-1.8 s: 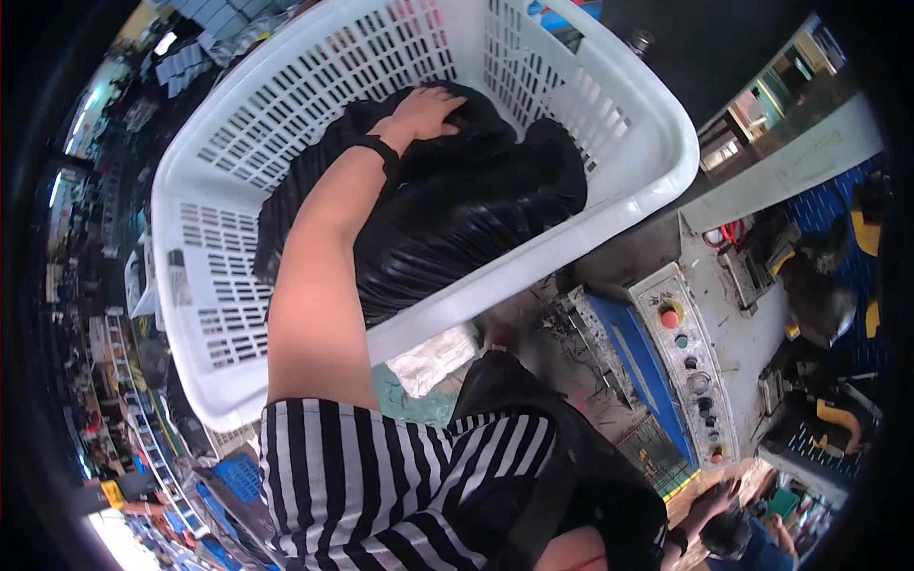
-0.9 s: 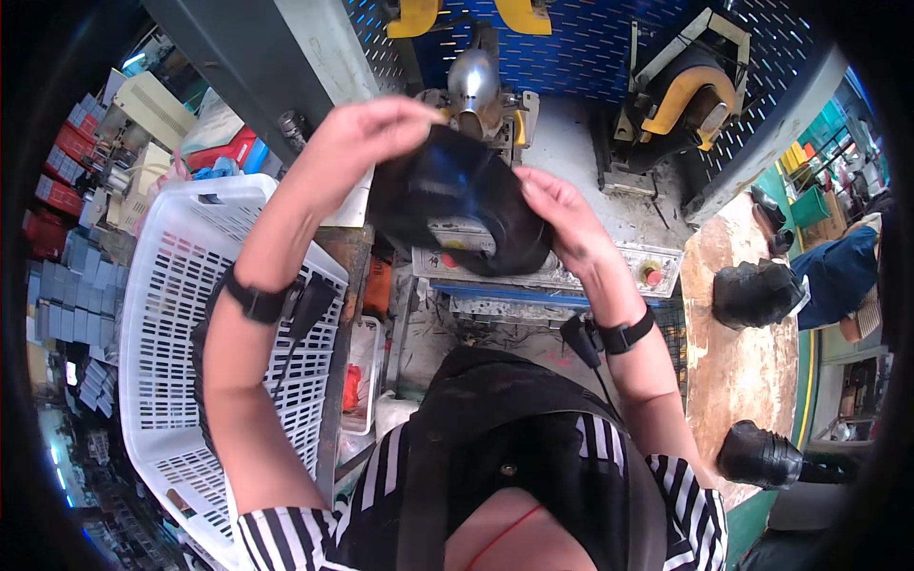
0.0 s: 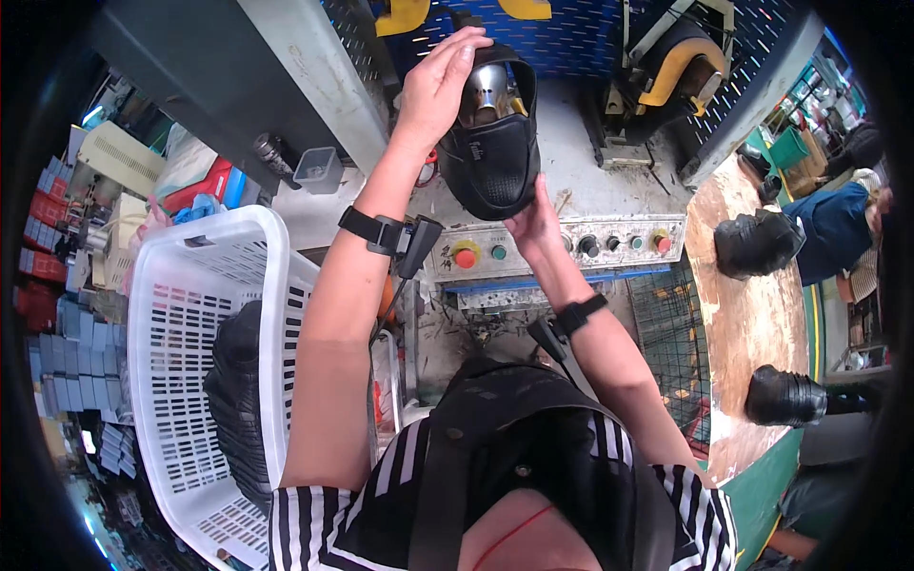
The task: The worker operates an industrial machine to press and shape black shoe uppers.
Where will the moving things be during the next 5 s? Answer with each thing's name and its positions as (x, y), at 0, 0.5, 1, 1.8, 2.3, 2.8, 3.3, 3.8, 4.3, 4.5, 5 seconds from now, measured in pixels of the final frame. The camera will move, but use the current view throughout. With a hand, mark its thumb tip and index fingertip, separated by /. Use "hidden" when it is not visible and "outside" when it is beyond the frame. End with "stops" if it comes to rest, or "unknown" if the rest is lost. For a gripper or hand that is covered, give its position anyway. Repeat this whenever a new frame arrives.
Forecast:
black shoe upper: (488, 140) (481, 95) (509, 94) (468, 94) (469, 102) stops
black shoe upper: (671, 100) (671, 100) (671, 100) (671, 100) (671, 100) (727, 282) (776, 293) (806, 246) (774, 249) (766, 245) (765, 244)
left hand: (469, 49)/(487, 43) (432, 79)/(463, 65) (411, 193)/(439, 193) (444, 197)/(477, 195) (663, 77)/(636, 48) (723, 276)/(740, 273) (723, 362)/(743, 350) (799, 266)/(814, 261) (783, 250)/(799, 236) (765, 242)/(773, 229) (283, 331)/(289, 286)
right hand: (538, 176)/(510, 179) (519, 140)/(512, 155) (510, 134)/(521, 135) (497, 117)/(489, 133) (638, 234)/(621, 236) (749, 245)/(714, 243) (766, 337)/(769, 320) (815, 281)/(813, 268) (801, 251)/(811, 248) (790, 240)/(792, 238) (783, 232)/(787, 226)

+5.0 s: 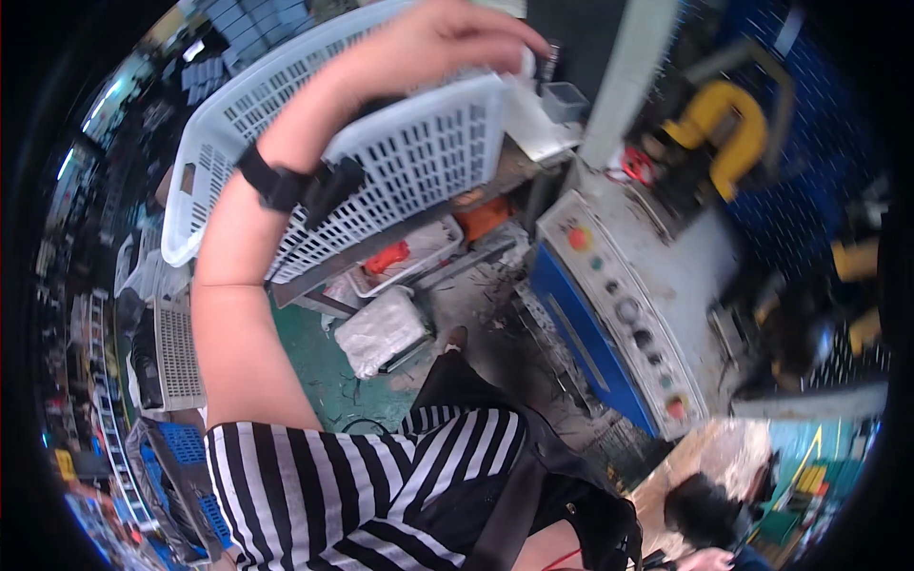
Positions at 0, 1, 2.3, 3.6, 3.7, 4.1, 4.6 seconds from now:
black shoe upper: (689, 165) (689, 165) (689, 165) (689, 165) (689, 165) (689, 165) (673, 139)
black shoe upper: hidden (407, 80) (776, 352) (766, 347) (767, 351) (769, 375) (778, 325)
left hand: (518, 53)/(541, 52) (379, 64)/(378, 62) (835, 286)/(824, 294) (766, 325)/(784, 333) (718, 326)/(735, 331) (657, 192)/(667, 179) (655, 130)/(658, 119)
right hand: (725, 534)/(731, 535) (649, 327)/(652, 323) (811, 365)/(811, 358) (740, 362)/(736, 360) (740, 362)/(738, 360) (742, 364)/(750, 366) (760, 338)/(739, 334)

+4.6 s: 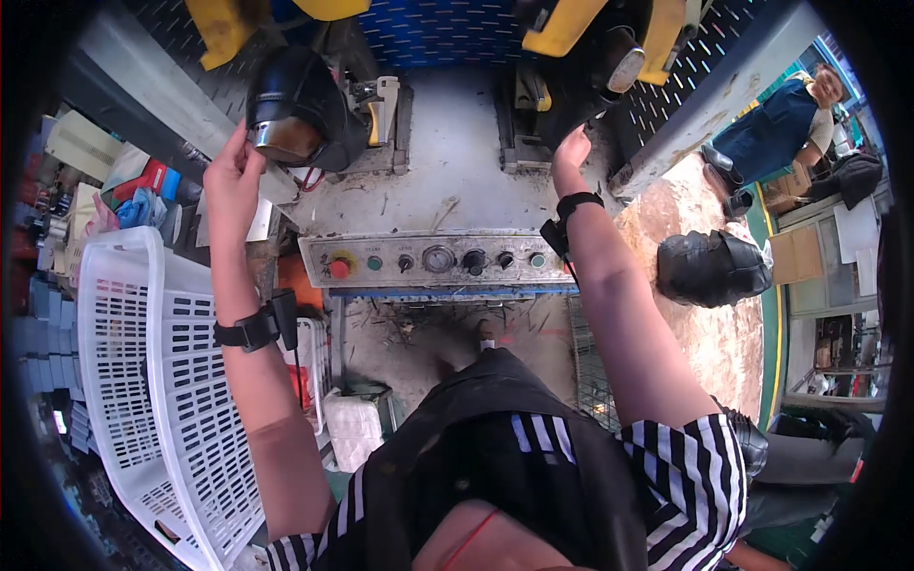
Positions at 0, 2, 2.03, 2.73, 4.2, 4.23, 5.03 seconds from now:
black shoe upper: (303, 107) (745, 451) (741, 444) hidden hidden hidden (726, 453)
black shoe upper: (588, 89) hidden hidden hidden (593, 108) stops
black shoe upper: hidden hidden hidden (155, 377) (275, 427) (287, 419) (293, 172)
left hand: (265, 144)/(262, 126) (734, 431)/(750, 433) (727, 429)/(740, 431) (104, 347)/(103, 331) (275, 404)/(288, 402) (281, 392)/(295, 387) (279, 40)/(301, 39)
right hand: (585, 118)/(563, 134) (747, 449)/(757, 458) (748, 450)/(757, 458) (703, 324)/(712, 310) (339, 393)/(322, 364) (349, 380)/(334, 353) (353, 63)/(345, 72)

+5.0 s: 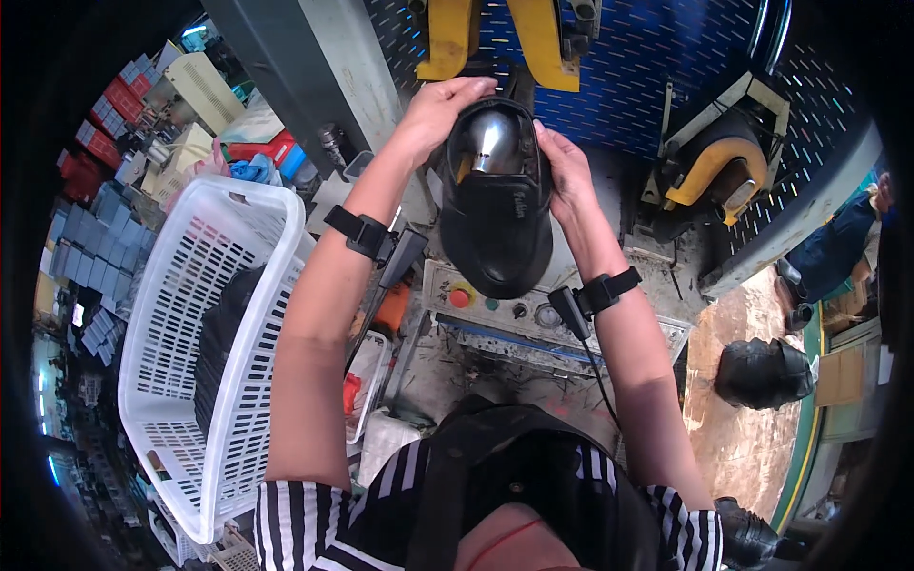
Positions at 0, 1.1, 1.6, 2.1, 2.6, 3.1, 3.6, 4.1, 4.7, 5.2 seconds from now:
black shoe upper: (700, 203) (700, 203) (700, 203) (700, 203) (700, 203) (700, 203) (700, 203) (738, 243) (765, 400) (805, 418)
black shoe upper: (496, 200) (543, 160) (568, 151) (559, 124) (532, 157) (526, 173) (511, 159) stops
left hand: (482, 81)/(494, 86) (431, 231)/(440, 219) (431, 279)/(441, 263) (416, 298)/(424, 286) (417, 310)/(427, 298) (404, 337)/(422, 320) (584, 309)/(601, 297) (702, 252)/(718, 238) (725, 467)/(738, 465) (758, 442)/(770, 446)
right hand: (536, 125)/(525, 129) (544, 184)/(550, 190) (567, 162)/(567, 168) (577, 159)/(573, 171) (562, 158)/(557, 171) (561, 182)/(552, 182) (576, 360)/(566, 357) (671, 417)/(664, 411) (760, 428)/(757, 404) (802, 447)/(807, 425)

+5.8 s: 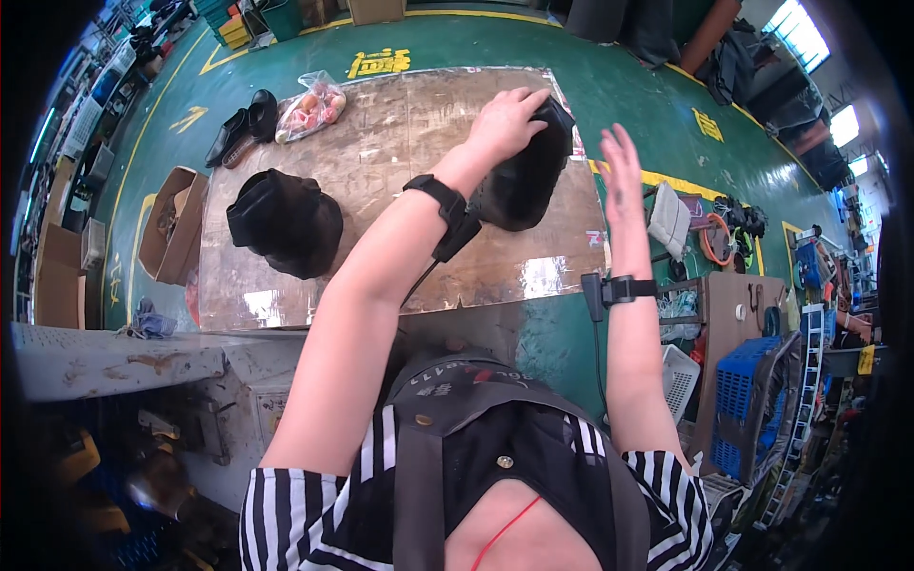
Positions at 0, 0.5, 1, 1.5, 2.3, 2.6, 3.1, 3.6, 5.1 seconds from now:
black shoe upper: (528, 160) (522, 155) (506, 214) stops
black shoe upper: outside outside outside outside outside outside (248, 567) (185, 467) (152, 366)
left hand: (544, 125)/(550, 95) (385, 317)/(387, 305) (360, 549)/(348, 537) outside outside outside (229, 570)/(219, 557) (115, 464)/(114, 455) (262, 538)/(259, 526)
right hand: (612, 140)/(617, 126) (538, 124)/(571, 109) (503, 145)/(537, 119) (262, 462)/(247, 452) outside outside (229, 528)/(218, 516) (145, 426)/(153, 413) (190, 380)/(195, 370)

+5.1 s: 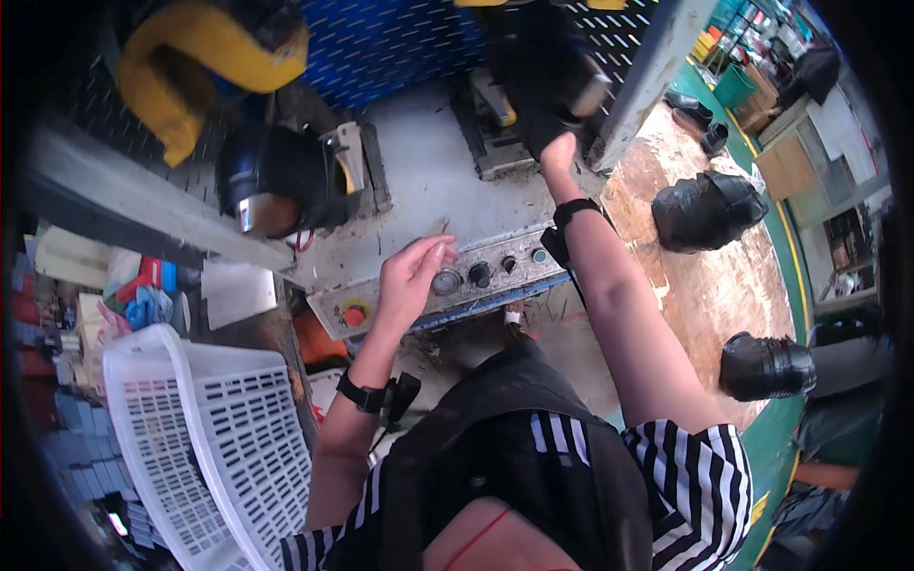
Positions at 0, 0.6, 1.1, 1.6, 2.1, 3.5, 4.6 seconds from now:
black shoe upper: (278, 178) (278, 178) (267, 240) (512, 270) (743, 191) (669, 222) (669, 222)
black shoe upper: (550, 83) (514, 88) (514, 99) (514, 99) (514, 99) hidden hidden
left hand: (423, 259)/(433, 250) (223, 300)/(216, 283) (227, 277)/(215, 249) (535, 418)/(552, 396) (711, 262)/(732, 252) (191, 473)/(187, 465) (235, 443)/(236, 438)
right hand: (518, 126)/(521, 129) (514, 111)/(513, 123) (500, 176)/(487, 179) (572, 296)/(544, 262) (762, 234)/(762, 208) (429, 346)/(424, 339) (372, 361)/(368, 353)

